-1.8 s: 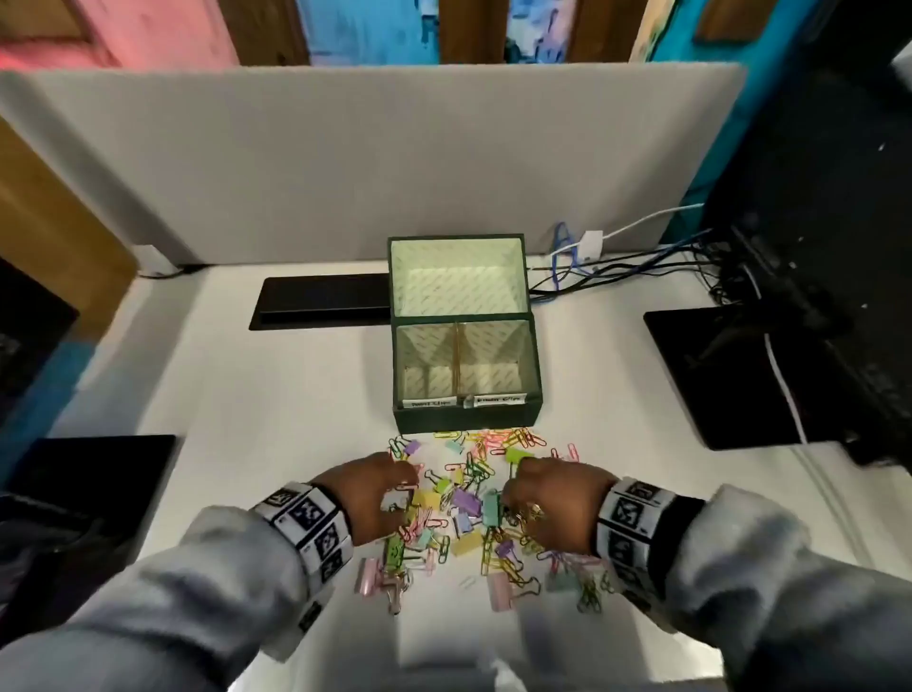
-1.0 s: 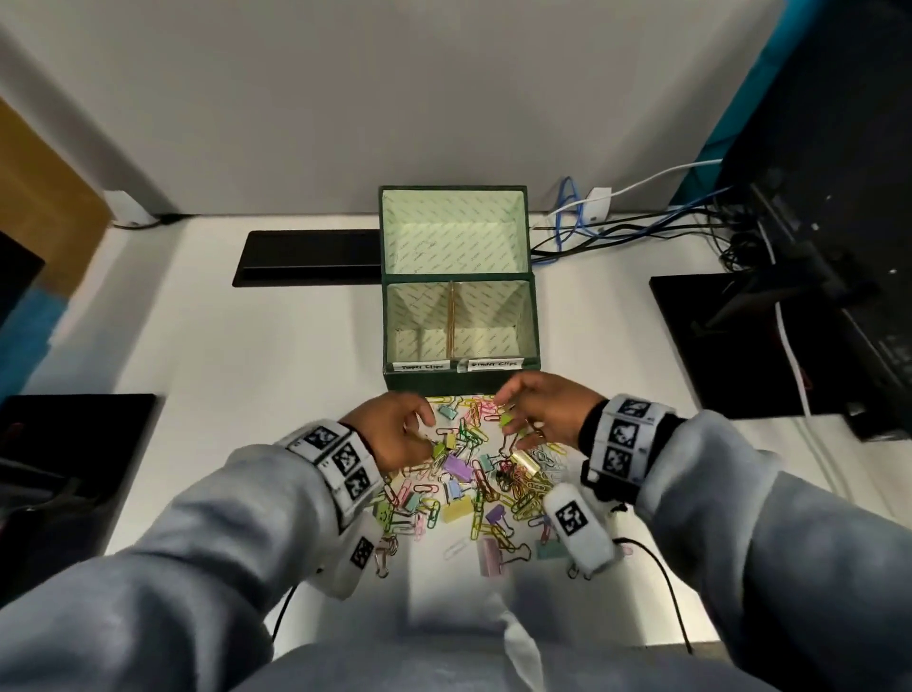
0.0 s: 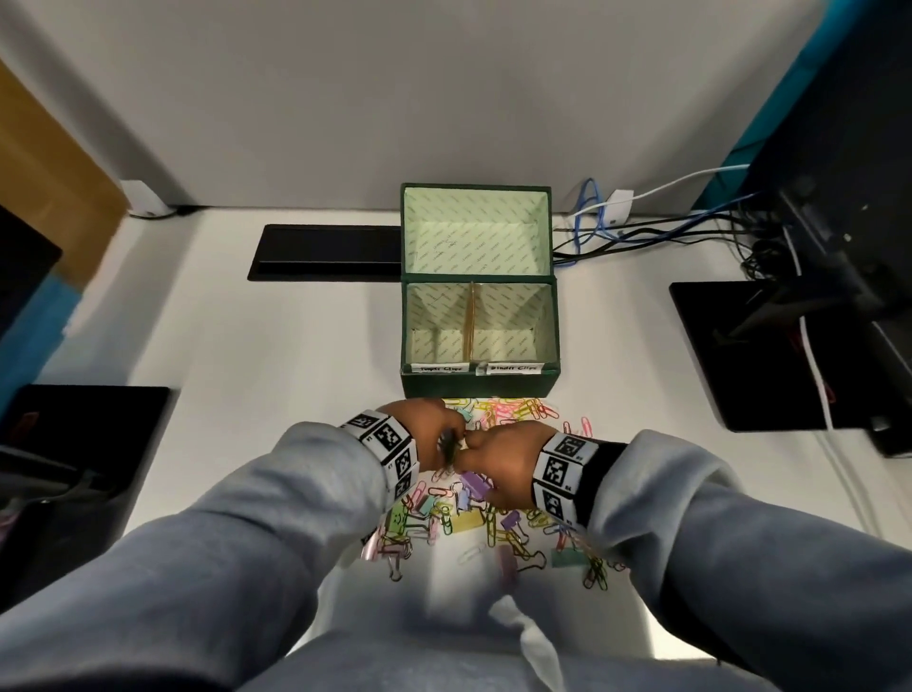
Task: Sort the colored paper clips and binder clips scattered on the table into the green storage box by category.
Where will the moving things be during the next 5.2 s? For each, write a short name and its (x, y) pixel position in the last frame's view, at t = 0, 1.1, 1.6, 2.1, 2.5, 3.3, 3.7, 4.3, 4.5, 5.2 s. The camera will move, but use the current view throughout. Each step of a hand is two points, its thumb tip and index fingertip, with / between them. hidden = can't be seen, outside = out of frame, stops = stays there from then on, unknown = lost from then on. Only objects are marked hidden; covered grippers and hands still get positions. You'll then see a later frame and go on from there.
large purple binder clip: (475, 484) hidden (484, 342) stops
small purple binder clip: hidden hidden hidden hidden (410, 417) hidden hidden (414, 383) (450, 331) hidden
small yellow binder clip: hidden hidden hidden hidden hidden (471, 451) (484, 426) (507, 383) (528, 331) hidden
left hand: (450, 460)/(466, 437) (502, 297)/(503, 300) (441, 393)/(459, 400) (421, 416)/(427, 405) (410, 428)/(419, 414) (408, 478)/(423, 451) (400, 479)/(415, 456) (439, 363)/(438, 363) (462, 309)/(472, 321) (446, 398)/(456, 386)
right hand: (479, 488)/(446, 460) (528, 323)/(526, 298) (522, 426)/(490, 415) (477, 423)/(461, 411) (473, 426)/(468, 415) (464, 460)/(471, 438) (480, 427)/(485, 427) (505, 353)/(475, 369) (530, 301)/(518, 314) (510, 448)/(492, 449)

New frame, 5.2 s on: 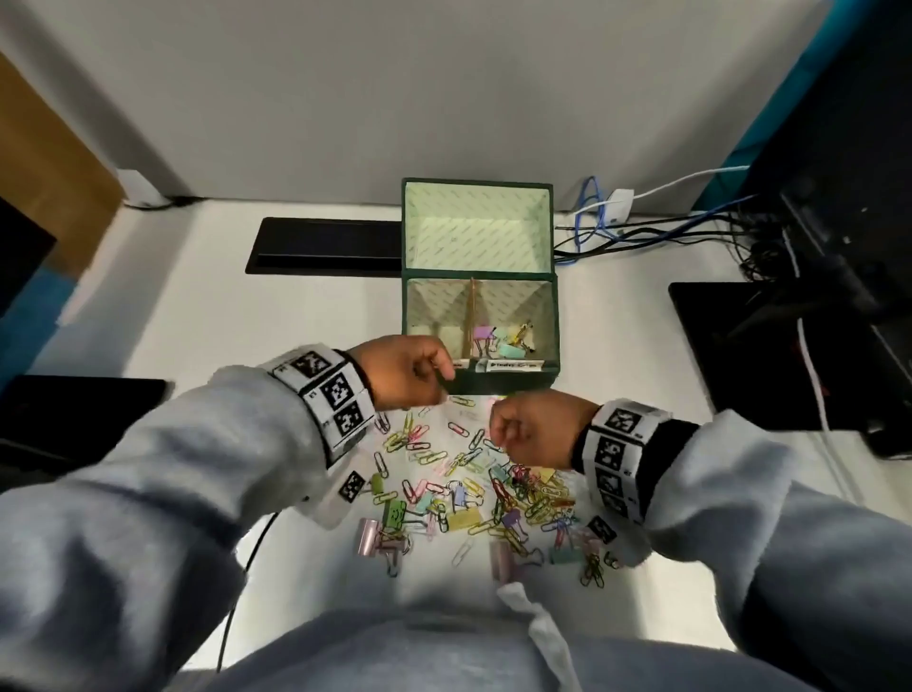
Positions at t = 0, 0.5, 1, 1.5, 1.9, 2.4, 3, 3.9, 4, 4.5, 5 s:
green binder clip: (393, 514) (393, 514) (393, 514) (393, 514) (393, 514) (393, 514) (394, 511) (463, 413) (470, 402) (510, 345) hidden
small pink binder clip: hidden hidden hidden (335, 472) (333, 471) (338, 437) hidden hidden hidden hidden hidden
small blue binder clip: (459, 497) (458, 489) (518, 409) hidden hidden hidden hidden hidden hidden hidden hidden
left hand: (446, 394)/(456, 382) (418, 507)/(440, 485) (416, 477)/(429, 460) (372, 424)/(369, 419) (346, 485)/(346, 454) (332, 450)/(336, 441) (361, 470)/(369, 456) (386, 494)/(373, 469) (387, 493)/(372, 474) (402, 368)/(394, 373) (518, 305)/(506, 298)
right hand: (509, 445)/(491, 445) (451, 497)/(440, 472) (510, 402)/(504, 404) (502, 481)/(490, 459) (504, 480)/(493, 461) (500, 404)/(485, 403) (395, 523)/(395, 491) (430, 444)/(439, 439) (457, 417)/(460, 410) (509, 347)/(503, 342) (526, 322)/(523, 301)

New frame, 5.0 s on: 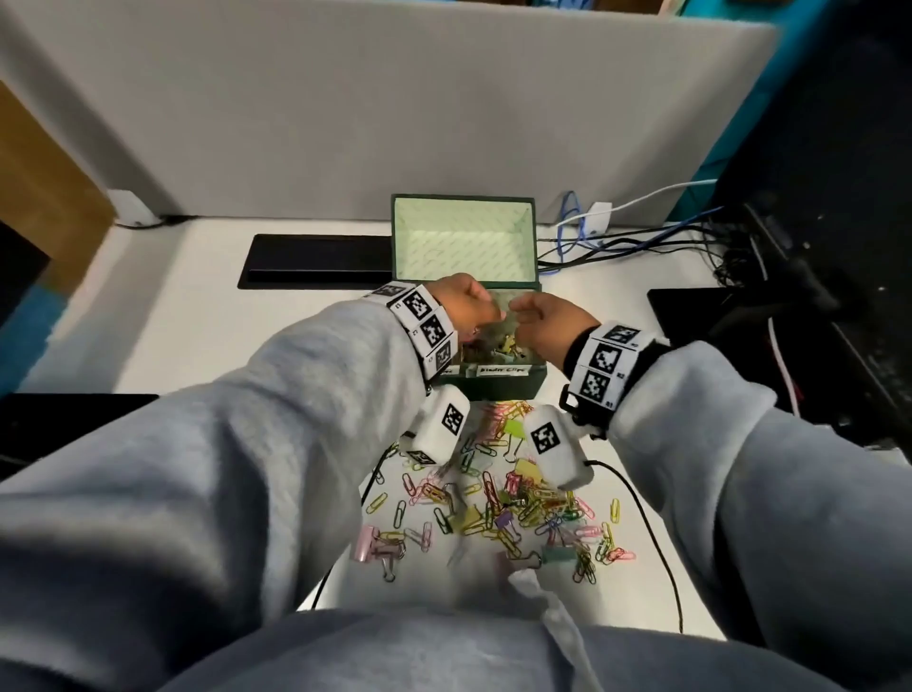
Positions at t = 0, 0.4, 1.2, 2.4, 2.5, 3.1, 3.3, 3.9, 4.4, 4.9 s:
large pink binder clip: (365, 544) (365, 544) (372, 542) hidden hidden hidden hidden hidden hidden (481, 344)
large yellow binder clip: (467, 518) (467, 518) (466, 500) hidden hidden hidden hidden hidden hidden hidden
left hand: (504, 312)/(493, 305) (432, 401)/(439, 378) (381, 560)/(394, 526) (389, 548)/(414, 530) (394, 547)/(413, 529) (417, 449)/(414, 434) (426, 435)/(427, 422) (486, 316)/(480, 314) (508, 322)/(508, 303) (500, 496)/(513, 474)
right hand: (513, 328)/(509, 309) (489, 470)/(485, 474) (454, 520)/(450, 486) (497, 578)/(488, 540) (502, 572)/(502, 546) (512, 589)/(498, 559) (513, 539)/(506, 522) (530, 320)/(529, 318) (522, 319)/(519, 295) (582, 495)/(570, 477)

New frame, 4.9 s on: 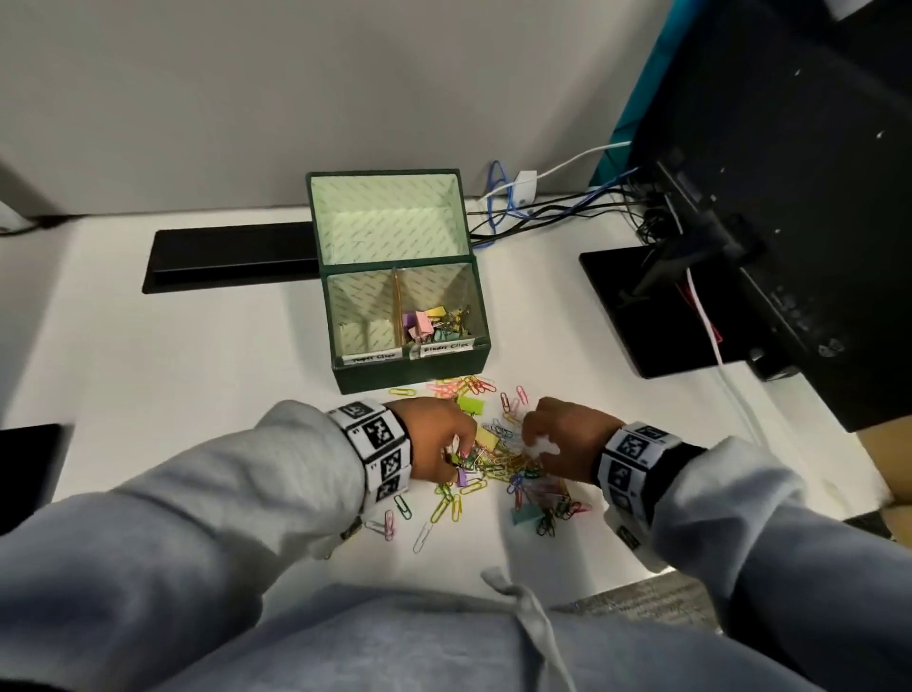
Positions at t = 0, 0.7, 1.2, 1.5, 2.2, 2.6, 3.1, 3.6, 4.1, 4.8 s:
large yellow binder clip: (486, 438) (493, 429) (499, 422) hidden hidden hidden hidden hidden hidden hidden
large teal binder clip: (527, 512) (527, 512) (527, 512) (527, 512) (528, 501) (528, 495) (572, 438) hidden hidden hidden
small lime green binder clip: hidden hidden (455, 467) hidden hidden hidden (446, 440) (401, 389) (350, 367) (416, 290)
left hand: (459, 472)/(469, 449) (446, 448)/(464, 438) (460, 452)/(466, 421) (457, 495)/(473, 466) (452, 483)/(458, 471) (445, 479)/(452, 464) (451, 466)/(468, 431) (411, 412)/(415, 390) (360, 387)/(362, 367) (428, 302)/(432, 290)
right hand: (537, 459)/(524, 444) (482, 449)/(453, 416) (489, 442)/(484, 406) (546, 440)/(540, 447) (500, 509)/(516, 477) (514, 509)/(523, 491) (556, 426)/(546, 426) (481, 410)/(489, 403) (473, 416)/(448, 390) (467, 301)/(467, 291)

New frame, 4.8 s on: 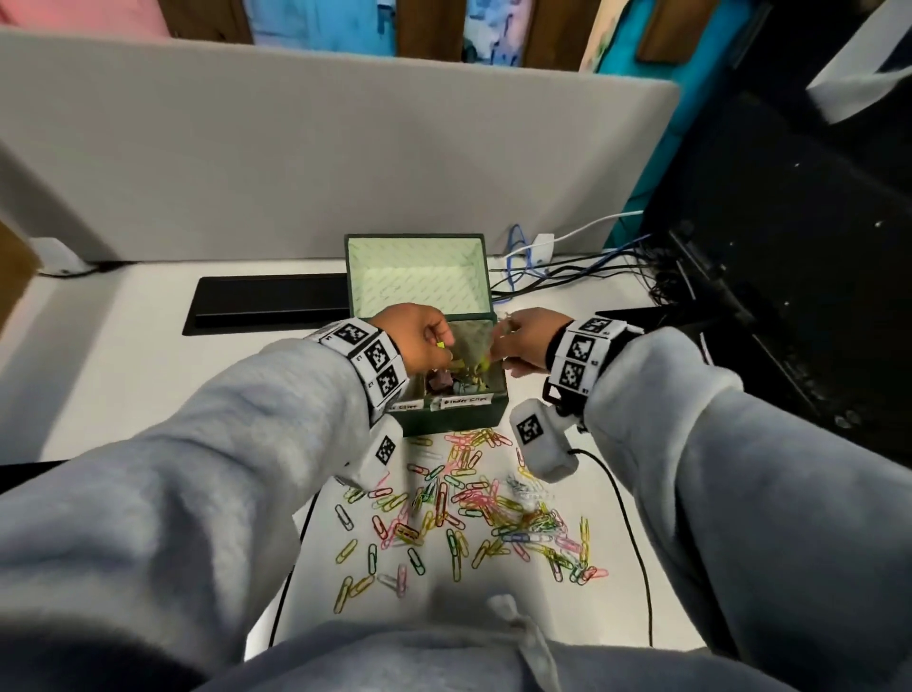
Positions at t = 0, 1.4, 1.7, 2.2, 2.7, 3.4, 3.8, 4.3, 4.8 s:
bunch of colored paper clips: hidden (398, 513) (407, 505) (398, 487) (369, 462) (383, 354) (386, 369) (389, 387) (389, 387)
bunch of colored paper clips: hidden (431, 509) (428, 500) (452, 474) (429, 381) hidden hidden (394, 387) (394, 387)
left hand: (450, 357)/(455, 345) (401, 561)/(397, 464) (413, 520)/(409, 485) (392, 506)/(397, 498) (365, 478)/(365, 471) (387, 353)/(382, 353) (387, 378)/(396, 376) (370, 497)/(394, 441) (364, 552)/(369, 470)
right hand: (488, 356)/(488, 347) (430, 559)/(418, 463) (427, 514)/(408, 486) (446, 492)/(433, 480) (416, 397)/(403, 387) (409, 379)/(389, 357) (472, 400)/(452, 399) (447, 480)/(405, 443) (478, 538)/(447, 463)

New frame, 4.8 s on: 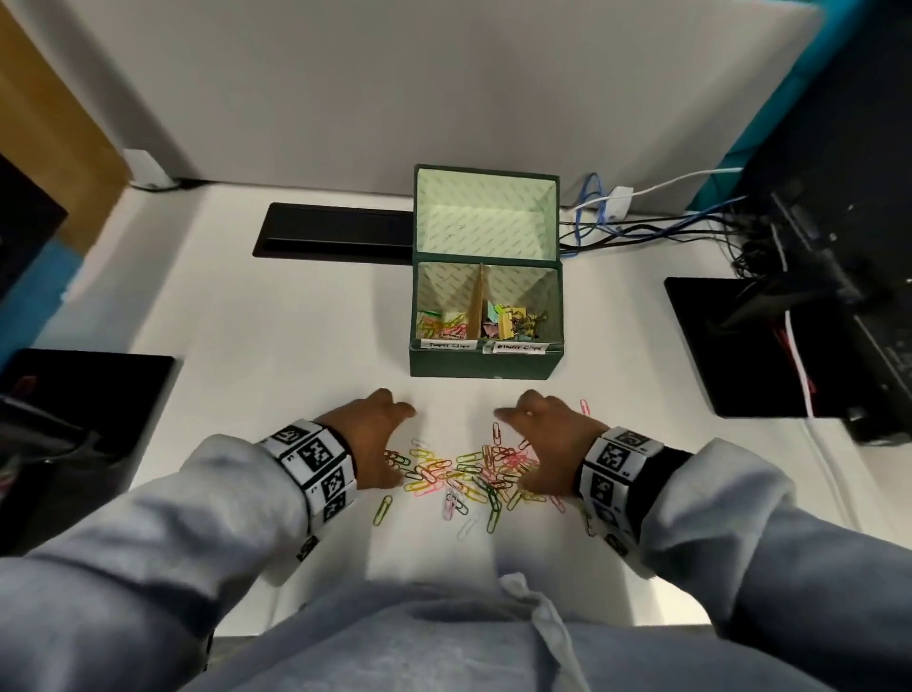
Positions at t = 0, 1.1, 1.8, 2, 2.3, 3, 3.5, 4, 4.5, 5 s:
bunch of colored paper clips: (423, 469) (457, 457) (431, 393) (412, 334) (427, 291) hidden hidden hidden hidden hidden
bunch of colored paper clips: (502, 468) (492, 445) (495, 363) (473, 291) hidden hidden hidden hidden hidden hidden
bunch of colored paper clips: hidden hidden hidden hidden hidden hidden (414, 477) (420, 486) (462, 485) (464, 474)
bunch of colored paper clips: hidden hidden hidden hidden hidden hidden (491, 463) (513, 483) (490, 470) (502, 450)
left hand: (406, 476)/(416, 403) (449, 464)/(454, 455) (421, 398)/(428, 393) (399, 344)/(405, 336) (418, 295)/(423, 289) (427, 371)/(450, 366) (381, 500)/(422, 445) (401, 528)/(432, 436) (462, 500)/(471, 466) (457, 478)/(463, 471)
right hand: (515, 481)/(492, 407) (489, 457)/(472, 444) (491, 374)/(479, 366) (471, 305)/(455, 295) (448, 314)/(432, 296) (546, 397)/(518, 395) (515, 451)/(459, 415) (557, 532)/(514, 433) (486, 483)/(467, 453) (505, 461)/(487, 447)

